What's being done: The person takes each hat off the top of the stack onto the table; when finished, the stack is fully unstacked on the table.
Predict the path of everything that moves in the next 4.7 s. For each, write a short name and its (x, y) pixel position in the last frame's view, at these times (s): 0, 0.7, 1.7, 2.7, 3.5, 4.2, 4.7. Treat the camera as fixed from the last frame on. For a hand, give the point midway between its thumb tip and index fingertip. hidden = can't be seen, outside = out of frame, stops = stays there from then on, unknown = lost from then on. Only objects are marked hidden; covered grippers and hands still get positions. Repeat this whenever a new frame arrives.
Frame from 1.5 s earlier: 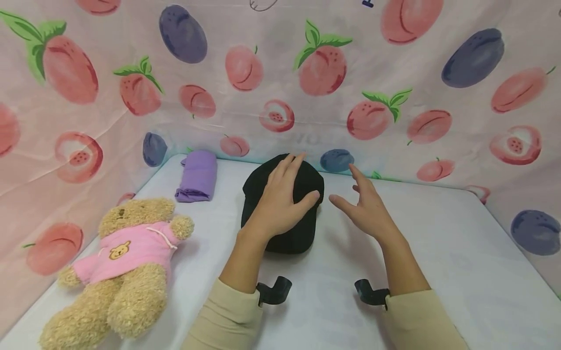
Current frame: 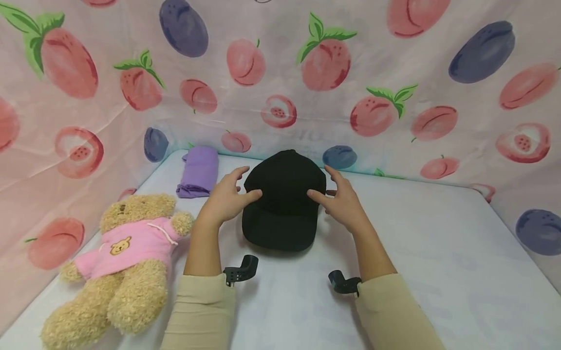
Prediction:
plain black cap: (283, 199) (284, 199) (288, 195) (310, 187) (343, 188) (370, 196) (390, 203)
left hand: (256, 178) (263, 186) (267, 178) (288, 169) (318, 171) (343, 178) (360, 187)
right hand: (319, 178) (314, 179) (320, 174) (346, 163) (379, 164) (405, 173) (423, 179)

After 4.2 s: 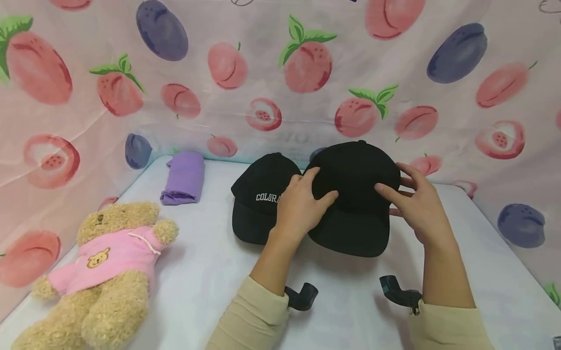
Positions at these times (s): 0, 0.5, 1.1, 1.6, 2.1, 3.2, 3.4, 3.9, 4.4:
plain black cap: (353, 197) (373, 203) (379, 212) (381, 219) (381, 220) (380, 219) (383, 219) (396, 217) (407, 213)
left hand: (328, 179) (345, 188) (351, 204) (357, 215) unknown
right hand: (388, 172) (406, 178) (409, 190) (412, 198) (408, 201) (395, 210) (400, 209) (413, 210) (426, 210)

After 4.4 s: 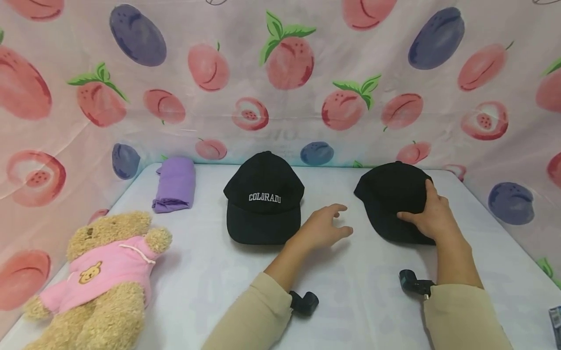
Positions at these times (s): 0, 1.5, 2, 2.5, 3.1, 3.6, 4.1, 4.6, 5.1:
plain black cap: (398, 201) (424, 191) (430, 188) (437, 186) stops
left hand: (350, 217) (325, 223) (299, 206) (267, 192) (244, 189) (239, 189) (236, 192) stops
right hand: (417, 197) (445, 193) (450, 192) (456, 190) (448, 169) (420, 152) (380, 154) (345, 163) (317, 170)

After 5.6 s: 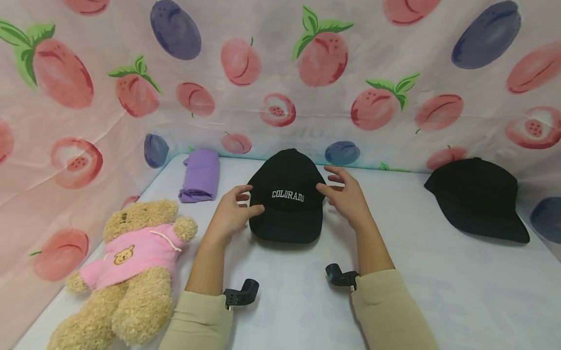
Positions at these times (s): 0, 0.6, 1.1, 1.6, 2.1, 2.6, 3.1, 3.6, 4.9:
black Colorado cap: (288, 195) (287, 197) (287, 195) (288, 192) (289, 188) (295, 184) (307, 181) (322, 183) (363, 192)
left hand: (258, 196) (260, 205) (260, 203) (260, 198) (260, 194) (268, 190) (279, 189) (295, 190) (333, 198)
right hand: (323, 175) (316, 183) (316, 180) (318, 176) (321, 170) (330, 165) (342, 163) (358, 164) (397, 174)

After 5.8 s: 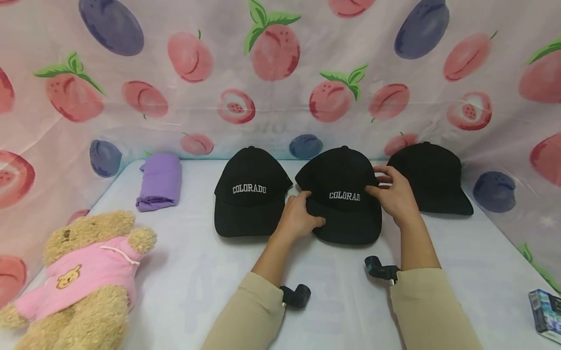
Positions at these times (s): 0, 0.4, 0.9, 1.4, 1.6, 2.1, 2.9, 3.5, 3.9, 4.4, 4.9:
black Colorado cap: (342, 195) (348, 197) (351, 197) (353, 193) (355, 191) (358, 187) (361, 179) (360, 175) stops
right hand: (371, 177) (375, 182) (376, 182) (380, 179) (381, 179) (381, 176) (382, 175) (379, 175) (377, 174) (370, 168) (362, 164)

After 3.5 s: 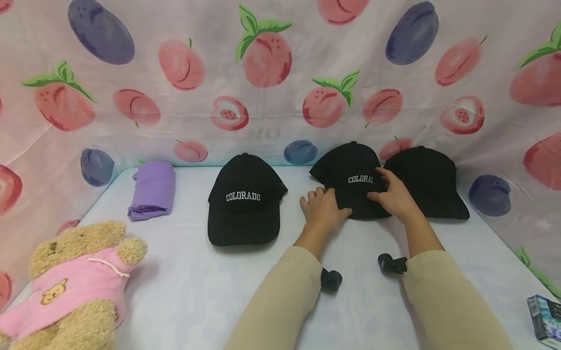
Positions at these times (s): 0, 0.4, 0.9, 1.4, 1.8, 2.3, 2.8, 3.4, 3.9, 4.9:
left hand: (343, 200) (342, 199) (337, 201) (333, 204) (328, 208) (310, 207) (296, 206) (272, 204) (243, 200) (217, 221)
right hand: (374, 180) (372, 178) (365, 172) (356, 168) (350, 165) (338, 161) (321, 163) (301, 166) (286, 167) (270, 178)

